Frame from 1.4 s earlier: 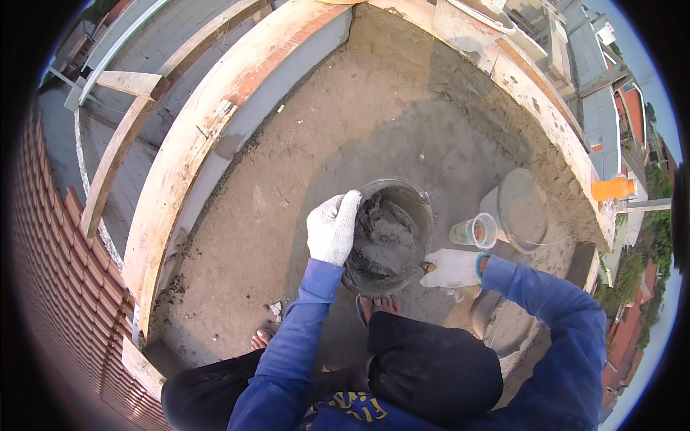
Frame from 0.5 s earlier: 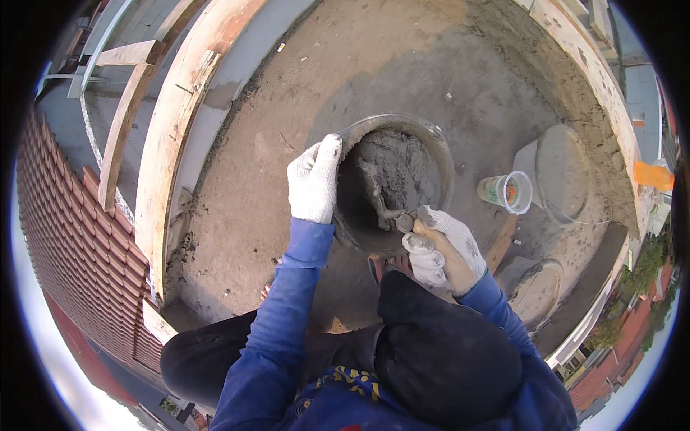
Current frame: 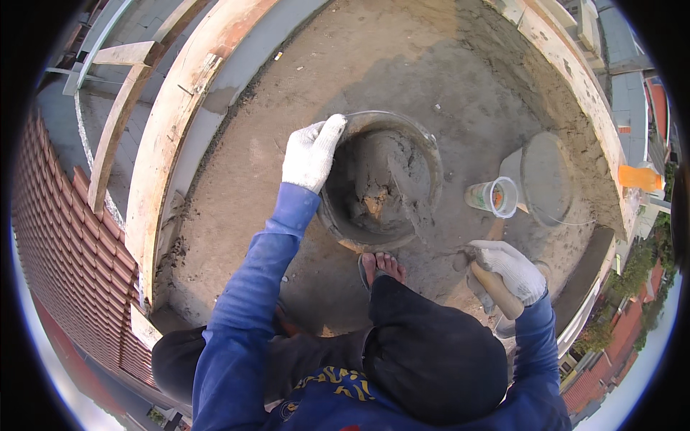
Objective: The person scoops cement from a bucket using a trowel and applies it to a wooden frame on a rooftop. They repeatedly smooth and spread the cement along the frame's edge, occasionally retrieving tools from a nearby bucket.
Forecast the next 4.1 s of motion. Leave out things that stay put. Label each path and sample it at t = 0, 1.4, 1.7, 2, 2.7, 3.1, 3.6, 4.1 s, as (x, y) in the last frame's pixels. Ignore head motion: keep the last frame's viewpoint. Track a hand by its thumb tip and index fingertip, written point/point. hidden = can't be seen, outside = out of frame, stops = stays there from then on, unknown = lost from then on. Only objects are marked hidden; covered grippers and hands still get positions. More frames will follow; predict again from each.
dark bucket of thick cement: (379, 181) (373, 166) (365, 165) (370, 161) (432, 255) (449, 268) (471, 306) (470, 294)
wooden-handled trowel: (426, 232) (424, 186) (434, 174) (453, 150) (484, 273) (484, 292) (458, 298) (451, 299)
left hand: (340, 120)/(344, 130) (358, 94)/(353, 105) (356, 89)/(353, 105) (362, 82)/(359, 97) (450, 173)/(439, 175) (467, 194)/(450, 191) (490, 249)/(475, 244) (485, 235)/(475, 234)
right hand: (486, 252)/(472, 255) (419, 236)/(436, 235) (403, 222)/(421, 225) (423, 183)/(428, 194) (448, 299)/(447, 295) (448, 316)/(447, 320) (436, 326)/(437, 330) (437, 336)/(440, 340)

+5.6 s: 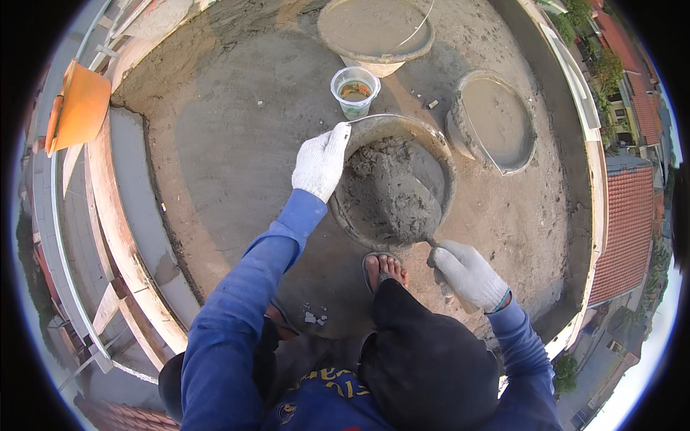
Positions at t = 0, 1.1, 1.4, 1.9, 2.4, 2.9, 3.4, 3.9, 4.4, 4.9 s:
dark bucket of thick cement: (391, 183) (381, 183) (381, 183) (381, 183) (381, 183) (381, 183) (381, 183) (405, 199) (377, 186) (362, 186)
wooden-handled trowel: (418, 221) (213, 72) (137, 116) (151, 134) (154, 135) (334, 87) (409, 179) (409, 231) (407, 212) (251, 157)
left hand: (346, 129)/(350, 134) (118, 181)/(115, 173) (121, 178)/(117, 169) (116, 184)/(113, 173) (118, 181)/(115, 170) (124, 173)/(115, 165) (337, 174)/(342, 164) (362, 202)/(362, 181) (319, 186)/(325, 176) (106, 191)/(102, 184)
right hand: (442, 254)/(437, 272) (186, 105)/(199, 107) (131, 142)/(148, 128) (160, 146)/(163, 159) (158, 144)/(160, 158) (392, 144)/(415, 130) (436, 217)/(440, 211) (409, 252)/(412, 271) (429, 250)/(424, 269) (279, 176)/(289, 201)

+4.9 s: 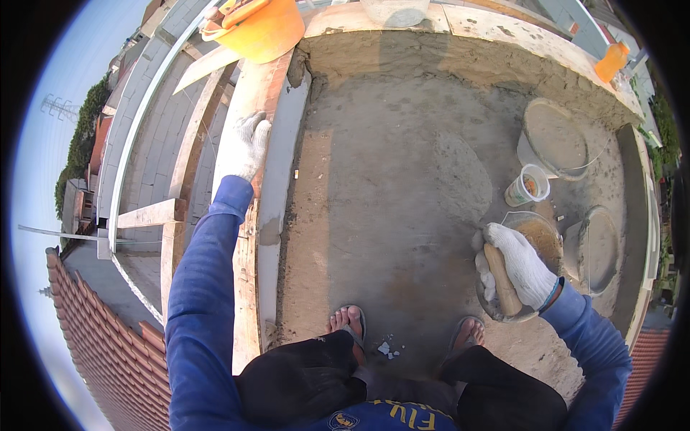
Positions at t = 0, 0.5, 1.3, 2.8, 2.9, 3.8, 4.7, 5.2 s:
wooden-handled trowel: (470, 199) (444, 112) (377, 165) (532, 262) (539, 265) (535, 274) (535, 280) hidden
left hand: (266, 124)/(261, 115) (262, 142)/(259, 128) (276, 135)/(271, 122) (267, 131)/(258, 124) (260, 126)/(254, 110) (267, 132)/(263, 127) (269, 143)/(273, 131) (278, 140)/(280, 137)
right hand: (490, 228)/(481, 250) (412, 128)/(402, 133) (364, 178)/(380, 170) (557, 308)/(563, 301) (565, 312)/(571, 304) (550, 303)/(559, 297) (571, 289)/(583, 281) (494, 35)/(504, 58)

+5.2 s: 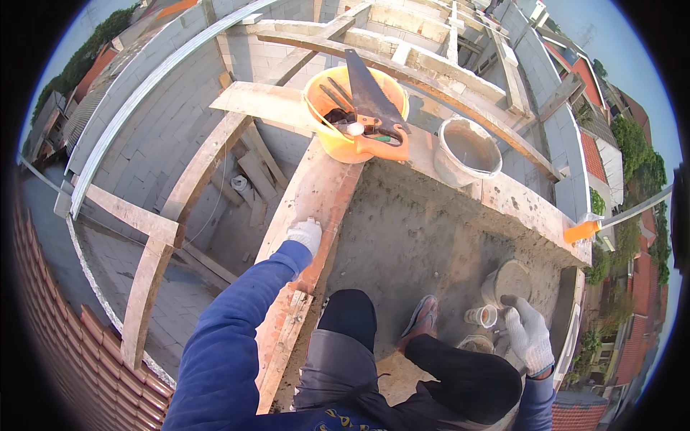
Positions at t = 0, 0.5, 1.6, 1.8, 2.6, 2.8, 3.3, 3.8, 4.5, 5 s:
handsaw with orange handle: (374, 108) (365, 115) (504, 203) (508, 203) (469, 176) (469, 176) (469, 176) (469, 176) hidden hidden
hammer with red handle: (349, 127) (349, 127) (349, 127) (349, 127) (375, 155) (396, 153) hidden hidden (499, 232) (508, 243)
black baseball cap: (340, 116) (340, 116) (340, 116) (340, 116) (329, 120) (331, 125) (338, 100) (340, 84) (491, 150) (490, 169)
left hand: (312, 232)/(312, 228) (303, 251)/(308, 232) (311, 254)/(308, 232) (314, 231)/(302, 215) (314, 232)/(303, 221) (315, 234)/(305, 223) (312, 233)/(302, 221) (313, 234)/(302, 223) (322, 106)/(320, 97) (332, 144)/(329, 143)
right hand: (511, 309)/(508, 301) (387, 139)/(375, 150) (500, 214)/(487, 224) (510, 221)/(498, 232) (343, 149)/(338, 133) (356, 150)/(338, 135) (358, 97)/(341, 99) (366, 79)/(352, 79) (515, 185)/(513, 182) (520, 197)/(516, 201)

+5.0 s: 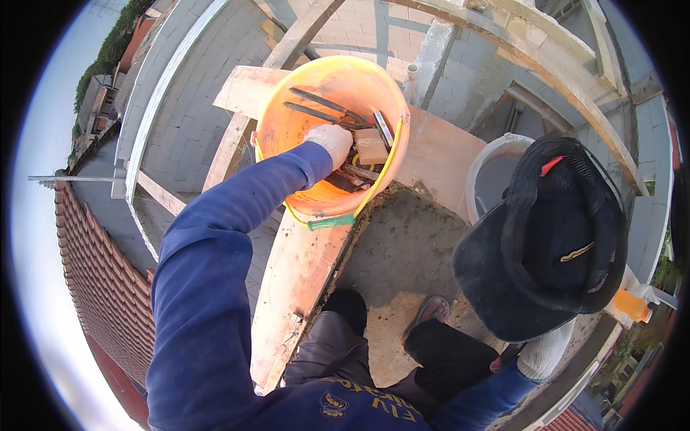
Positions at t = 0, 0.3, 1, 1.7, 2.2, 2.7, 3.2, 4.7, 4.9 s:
hammer with red handle: (507, 356) (505, 355) (500, 356) (499, 358) (499, 358) (502, 354) (499, 361) (490, 376) (490, 379)
black baseball cap: (544, 237) (535, 239) (528, 234) (525, 236) (525, 238) (527, 235) (529, 239) (531, 248) (532, 255)
left hand: (337, 151)/(337, 147) (336, 153)/(334, 149) (337, 150)/(332, 147) (319, 142)/(323, 139) (342, 149)/(346, 149) (347, 146)/(346, 144) (344, 136)/(337, 131) (343, 146)/(337, 140) (351, 145)/(343, 139)
right hand: (560, 305)/(559, 293) (552, 303)/(551, 291) (548, 303)/(550, 289) (540, 301)/(543, 285) (540, 303)/(542, 289) (547, 299)/(546, 288) (545, 308)/(546, 294) (543, 329)/(544, 313) (544, 331)/(548, 315)

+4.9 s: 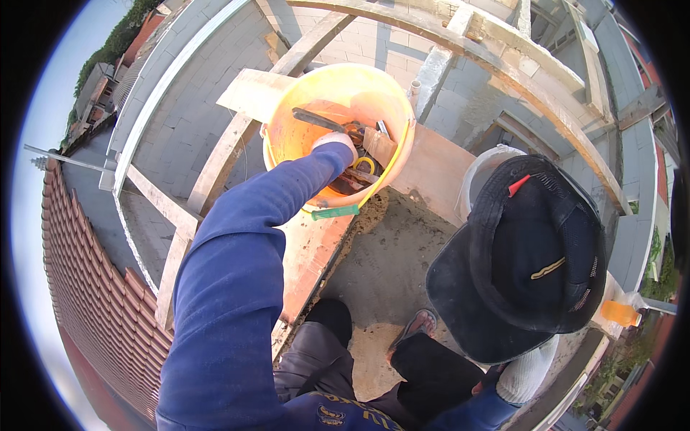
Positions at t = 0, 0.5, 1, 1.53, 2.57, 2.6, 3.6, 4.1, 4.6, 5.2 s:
hammer with red handle: (487, 379) (483, 380) (497, 298) (488, 156) (339, 306) (339, 305) (356, 305) (310, 293) (306, 284) (320, 296)
black baseball cap: (521, 259) (517, 255) (487, 205) (334, 154) stops
left hand: (349, 153)/(341, 148) (331, 136)/(332, 133) (315, 125)/(319, 119) (247, 291)/(251, 278) (308, 248)/(308, 242) (308, 248)/(308, 242) (297, 249)/(299, 242) (307, 254)/(309, 249) (312, 256)/(314, 250) (303, 259)/(305, 246)
right hand: (538, 326)/(540, 314) (530, 323)/(530, 310) (507, 287)/(530, 242) (368, 126)/(374, 114) (340, 346)/(345, 348) (339, 345)/(345, 346) (348, 340)/(355, 339) (316, 330)/(328, 333) (307, 323)/(320, 322) (311, 329)/(320, 326)

